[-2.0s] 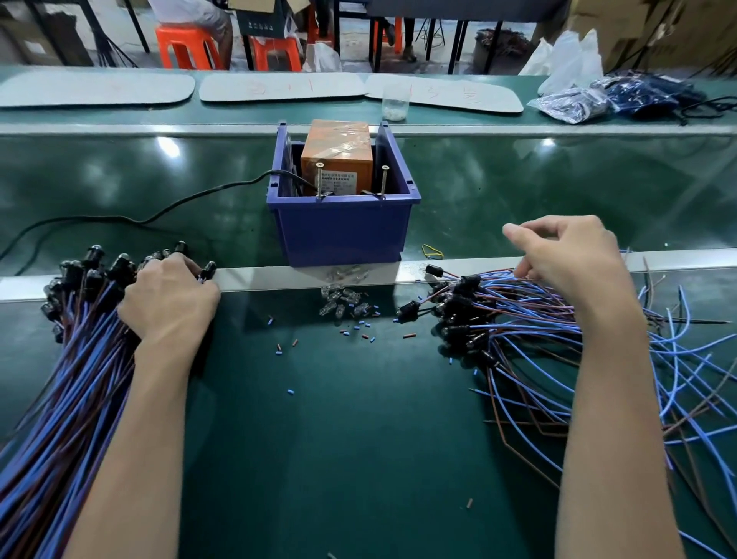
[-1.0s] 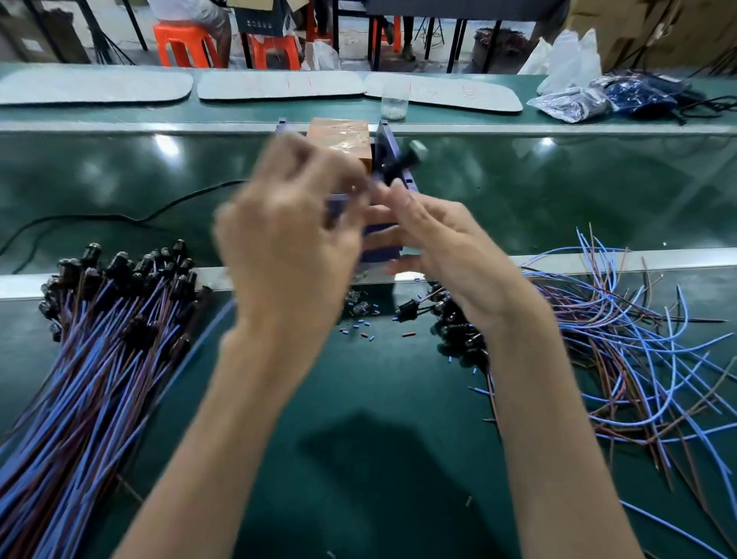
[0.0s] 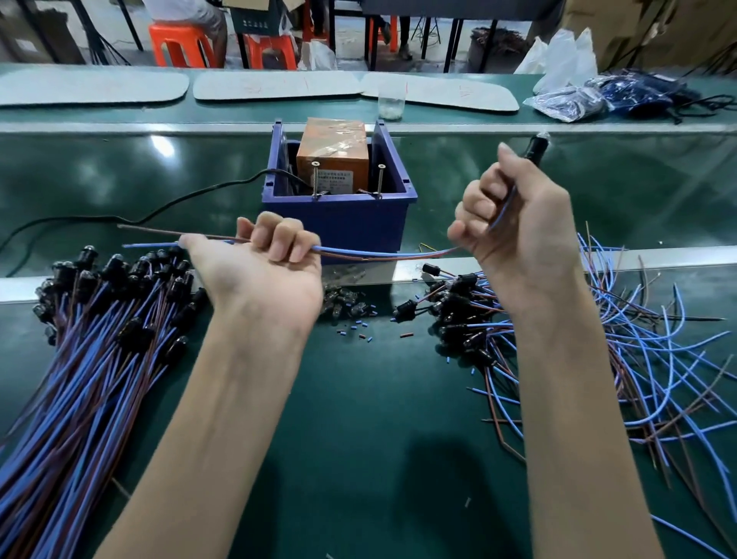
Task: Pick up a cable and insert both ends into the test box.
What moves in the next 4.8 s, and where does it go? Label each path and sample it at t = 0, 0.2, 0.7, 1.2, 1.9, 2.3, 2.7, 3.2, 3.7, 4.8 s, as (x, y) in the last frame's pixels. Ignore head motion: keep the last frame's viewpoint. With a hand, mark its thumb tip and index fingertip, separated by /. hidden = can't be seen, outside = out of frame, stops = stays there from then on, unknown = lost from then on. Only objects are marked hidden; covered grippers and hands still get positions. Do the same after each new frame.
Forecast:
blue and brown cable with bulb socket: (363, 254) (383, 268) (410, 331) (406, 335) (402, 339) (403, 339) (406, 342) (397, 334) (390, 316) (390, 326)
left hand: (204, 227)/(243, 225) (231, 226)/(236, 231) (415, 213)/(413, 262) (411, 211)/(419, 240) (406, 215)/(410, 251) (351, 201)/(407, 224) (391, 213)/(406, 214) (393, 227)/(407, 249) (349, 200)/(370, 229) (352, 186)/(369, 222)
right hand: (494, 150)/(504, 193) (493, 155)/(508, 196) (444, 173)/(433, 180) (418, 200)/(434, 201) (416, 208)/(424, 206) (415, 215)/(424, 216) (420, 222)/(419, 213) (408, 233)/(405, 225) (447, 197)/(434, 191) (414, 232)/(413, 250)

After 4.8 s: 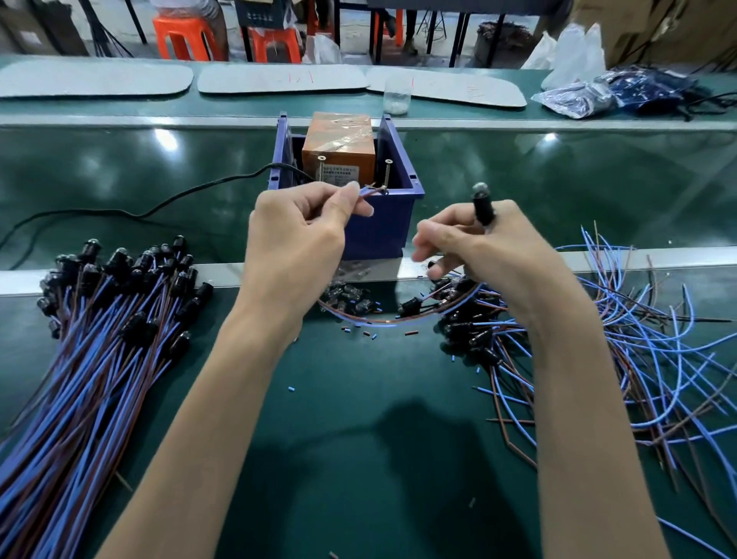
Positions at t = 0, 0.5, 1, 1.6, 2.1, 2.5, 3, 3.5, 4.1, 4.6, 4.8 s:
blue and brown cable with bulb socket: (394, 323) (409, 335) (406, 338) (401, 346) (401, 353) (406, 347) (408, 338) (418, 311) (410, 288) (410, 277) (409, 278)
left hand: (358, 179)/(375, 216) (352, 201)/(385, 207) (375, 200)/(387, 191) (377, 196)/(365, 210) (377, 202)/(386, 216) (385, 205)/(385, 220) (317, 209)/(346, 201) (292, 212)/(294, 212) (273, 211)/(280, 201) (271, 216)/(284, 207) (274, 217)/(290, 210)
right hand: (420, 228)/(418, 246) (472, 137)/(404, 194) (491, 134)/(412, 166) (373, 230)/(370, 225) (353, 248)/(357, 243) (374, 228)/(388, 233) (418, 180)/(416, 179) (451, 197)/(441, 176) (450, 213)/(435, 191) (448, 215)/(431, 196) (443, 216)/(425, 195)

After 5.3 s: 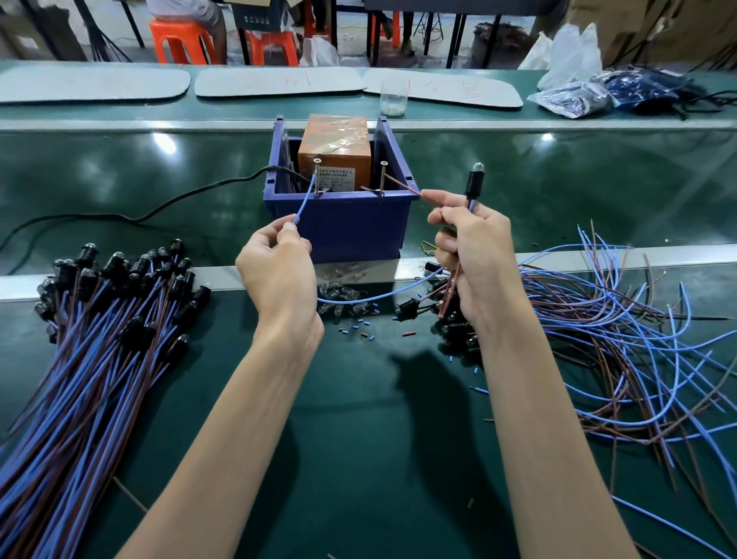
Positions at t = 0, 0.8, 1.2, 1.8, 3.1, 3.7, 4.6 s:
blue and brown cable with bulb socket: (409, 287) (409, 297) (408, 297) (408, 291) (401, 284) (402, 285) (412, 339)
left hand: (283, 229)/(300, 219) (302, 231)/(320, 223) (293, 231)/(309, 222) (285, 232)/(300, 221) (288, 227)/(304, 218) (294, 228)/(310, 219) (351, 229)/(398, 240)
right hand: (439, 219)/(420, 197) (439, 220)/(422, 201) (437, 220)/(418, 201) (437, 220)/(418, 202) (432, 219)/(409, 208) (431, 217)/(413, 206) (440, 199)/(409, 198)

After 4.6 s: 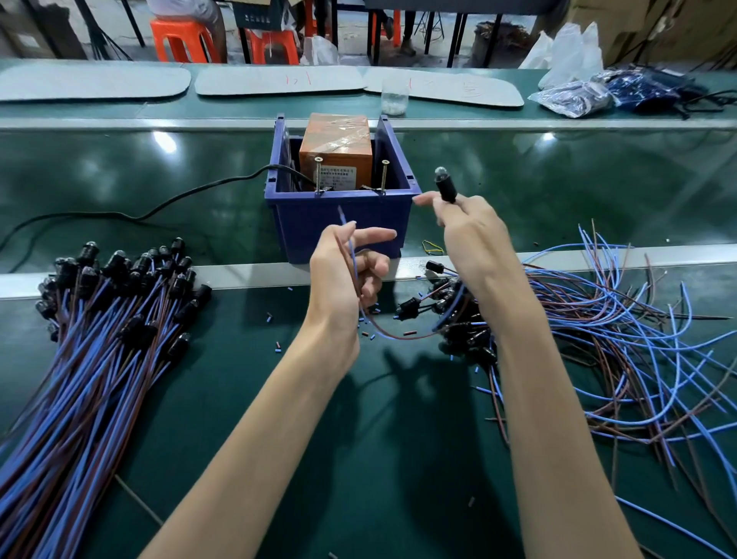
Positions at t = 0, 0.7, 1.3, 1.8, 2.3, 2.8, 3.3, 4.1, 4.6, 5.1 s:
blue and brown cable with bulb socket: (412, 337) (611, 233) (572, 283) (572, 288) hidden hidden hidden hidden hidden hidden
blue and brown cable with bulb socket: hidden hidden hidden hidden (139, 364) (126, 333) (192, 340) (333, 186) (357, 253) (390, 298)
left hand: (351, 226)/(398, 237) (393, 218)/(425, 260) (397, 238)/(397, 274) (200, 304)/(160, 282) (221, 299)/(201, 284) (199, 233)/(182, 227) (341, 231)/(342, 210) (210, 221)/(242, 202) (214, 226)/(224, 217) (322, 173)/(337, 232)
right hand: (440, 196)/(409, 195) (567, 175)/(572, 124) (472, 273)/(484, 276) (460, 245)/(474, 226) (440, 248)/(448, 235) (406, 243)/(404, 231) (346, 206)/(326, 212) (471, 151)/(452, 160) (460, 158)/(456, 168) (478, 134)/(419, 151)

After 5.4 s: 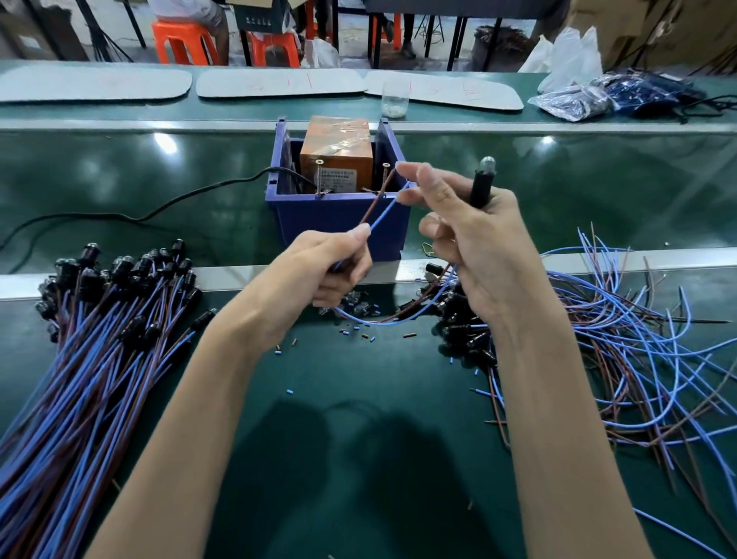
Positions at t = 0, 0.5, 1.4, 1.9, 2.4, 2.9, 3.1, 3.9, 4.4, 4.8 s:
blue and brown cable with bulb socket: (389, 320) (384, 322) (378, 333) (365, 336) (355, 310) (358, 335) (357, 333) (366, 322) (370, 314) (369, 326)
left hand: (372, 228)/(353, 282) (350, 236)/(360, 258) (364, 231)/(345, 265) (357, 235)/(333, 269) (276, 204)/(254, 237) (347, 254)/(317, 282) (344, 251)/(318, 280) (350, 224)/(336, 241) (339, 205)/(329, 225) (326, 186)/(337, 185)
right hand: (419, 173)/(401, 169) (401, 202)/(406, 208) (377, 215)/(387, 236) (372, 219)/(378, 242) (396, 234)/(395, 243) (360, 213)/(349, 217) (355, 235)/(353, 236) (379, 215)/(382, 238) (430, 181)/(420, 206) (370, 184)/(349, 210)

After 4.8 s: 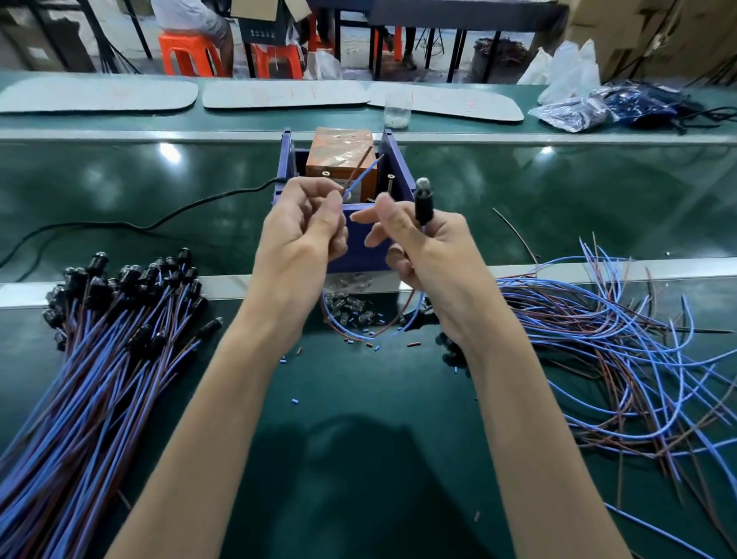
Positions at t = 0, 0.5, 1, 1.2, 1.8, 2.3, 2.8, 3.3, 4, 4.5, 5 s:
blue and brown cable with bulb socket: (374, 337) (380, 346) (381, 328) (399, 320) (401, 298) (399, 304) (401, 307) (401, 299) stops
left hand: (333, 197)/(343, 197) (355, 204)/(357, 206) (290, 189)/(294, 194) (287, 227)/(291, 195) (272, 229)/(281, 201) (285, 225)/(296, 207) (285, 231)/(307, 216) (274, 228)/(301, 218) (270, 228)/(299, 219) (275, 229)/(306, 217) (273, 234)/(304, 225)
right hand: (376, 196)/(355, 221) (353, 229)/(367, 229) (419, 193)/(415, 211) (437, 200)/(430, 205) (440, 217)/(442, 196) (436, 223)/(418, 207) (428, 235)/(406, 214) (439, 240)/(407, 221) (442, 228)/(411, 222) (438, 234)/(411, 218) (432, 233)/(406, 223)

